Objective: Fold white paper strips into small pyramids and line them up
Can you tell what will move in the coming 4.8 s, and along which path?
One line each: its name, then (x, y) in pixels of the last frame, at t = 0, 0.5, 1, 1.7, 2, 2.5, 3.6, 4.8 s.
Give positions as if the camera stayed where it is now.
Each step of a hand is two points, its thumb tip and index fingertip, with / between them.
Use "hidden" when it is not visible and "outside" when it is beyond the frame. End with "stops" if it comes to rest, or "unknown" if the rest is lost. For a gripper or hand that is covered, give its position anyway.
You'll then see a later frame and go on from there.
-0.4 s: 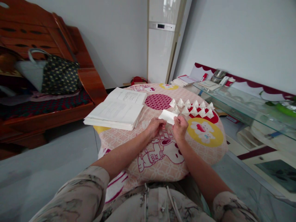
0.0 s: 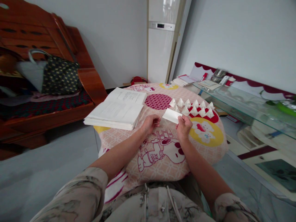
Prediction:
white paper piece: (172, 116) (168, 117) (170, 116) (169, 114) (160, 119) (164, 118) (163, 124) (164, 124)
left hand: (160, 118)/(159, 119) (165, 121)/(163, 122) (164, 117)/(163, 123) (158, 114)/(157, 112) (158, 115)/(158, 117) (158, 116)/(159, 115) (152, 126)/(155, 128) (157, 122)/(157, 123)
right hand: (179, 116)/(178, 120) (175, 116)/(175, 121) (177, 117)/(176, 122) (173, 117)/(172, 121) (165, 119)/(166, 123) (165, 118)/(165, 117) (170, 125)/(168, 123) (167, 132)/(162, 136)

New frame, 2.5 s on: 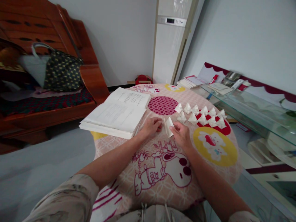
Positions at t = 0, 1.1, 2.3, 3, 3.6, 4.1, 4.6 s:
white paper piece: (169, 126) (167, 133) stops
left hand: (161, 123)/(163, 122) (154, 135)/(158, 139) (160, 130)/(160, 131) stops
right hand: (170, 127)/(170, 125) (175, 135)/(172, 131) (171, 143)/(165, 147) (171, 143)/(166, 146) (170, 142)/(168, 147) (170, 140)/(163, 142) (169, 141)/(165, 145)

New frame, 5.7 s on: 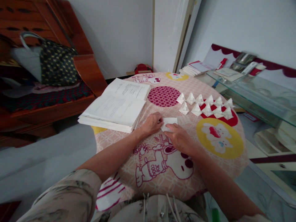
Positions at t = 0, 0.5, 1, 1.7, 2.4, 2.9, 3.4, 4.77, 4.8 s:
left hand: (161, 122)/(161, 124) (159, 121)/(161, 118) (162, 127)/(163, 114) (155, 123)/(161, 113) (161, 131)/(166, 131) (159, 134)/(167, 135) (159, 134)/(167, 137) stops
right hand: (168, 135)/(166, 138) (169, 135)/(164, 137) (169, 135)/(164, 137) (169, 135)/(164, 137) (171, 134)/(167, 134) (176, 130)/(172, 132) (169, 123)/(169, 127) stops

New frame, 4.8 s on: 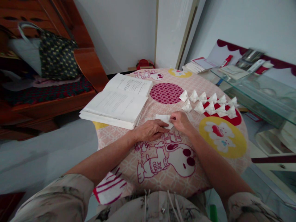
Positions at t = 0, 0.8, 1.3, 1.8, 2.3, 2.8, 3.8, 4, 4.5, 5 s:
right hand: (171, 120)/(170, 124) (170, 120)/(171, 123) (170, 120)/(170, 123) (171, 120)/(170, 123) (170, 120)/(170, 123) (176, 117)/(175, 120) (182, 119)/(179, 120) (180, 119)/(176, 118) (177, 121)/(175, 122) (172, 119)/(168, 116)

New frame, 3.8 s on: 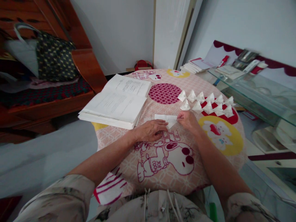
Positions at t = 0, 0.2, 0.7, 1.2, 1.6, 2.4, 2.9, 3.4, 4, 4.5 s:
left hand: (161, 136)/(167, 133) (161, 135)/(167, 133) (160, 135)/(167, 133) (163, 137)/(171, 130) (163, 137)/(171, 131) (163, 137)/(171, 131) (164, 137)/(171, 131) (164, 137)/(171, 132) (152, 120)/(152, 124) (162, 129)/(169, 122)
right hand: (180, 119)/(178, 120) (178, 119)/(175, 118) (176, 121)/(174, 122) (170, 118)/(166, 116) (170, 118)/(167, 116) (171, 117)/(169, 120) (171, 121)/(170, 126) (170, 123)/(166, 126) (168, 123)/(166, 127) (175, 124)/(170, 126)

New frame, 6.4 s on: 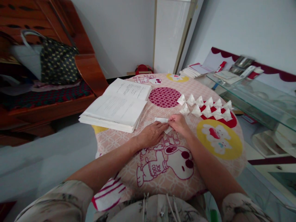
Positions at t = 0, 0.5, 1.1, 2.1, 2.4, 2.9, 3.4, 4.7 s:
white paper piece: (164, 122) (163, 124) (168, 114) (167, 127) (167, 127) (168, 128) stops
left hand: (164, 134)/(169, 127) (159, 128)/(155, 127) (156, 120)/(156, 114) (159, 126)/(159, 124) (156, 125)/(158, 124) (159, 126)/(164, 124) (162, 131)/(163, 132) (163, 132)/(166, 132)
right hand: (169, 123)/(168, 124) (168, 124)/(167, 126) (171, 119)/(168, 121) (174, 125)/(180, 126) (177, 125)/(181, 127) (177, 125)/(173, 126) (172, 129)/(171, 131) (178, 128)/(176, 132)

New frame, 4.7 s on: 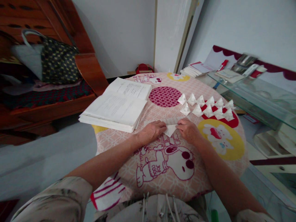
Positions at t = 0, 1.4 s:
right hand: (179, 128)/(176, 132) (171, 124)/(169, 125)

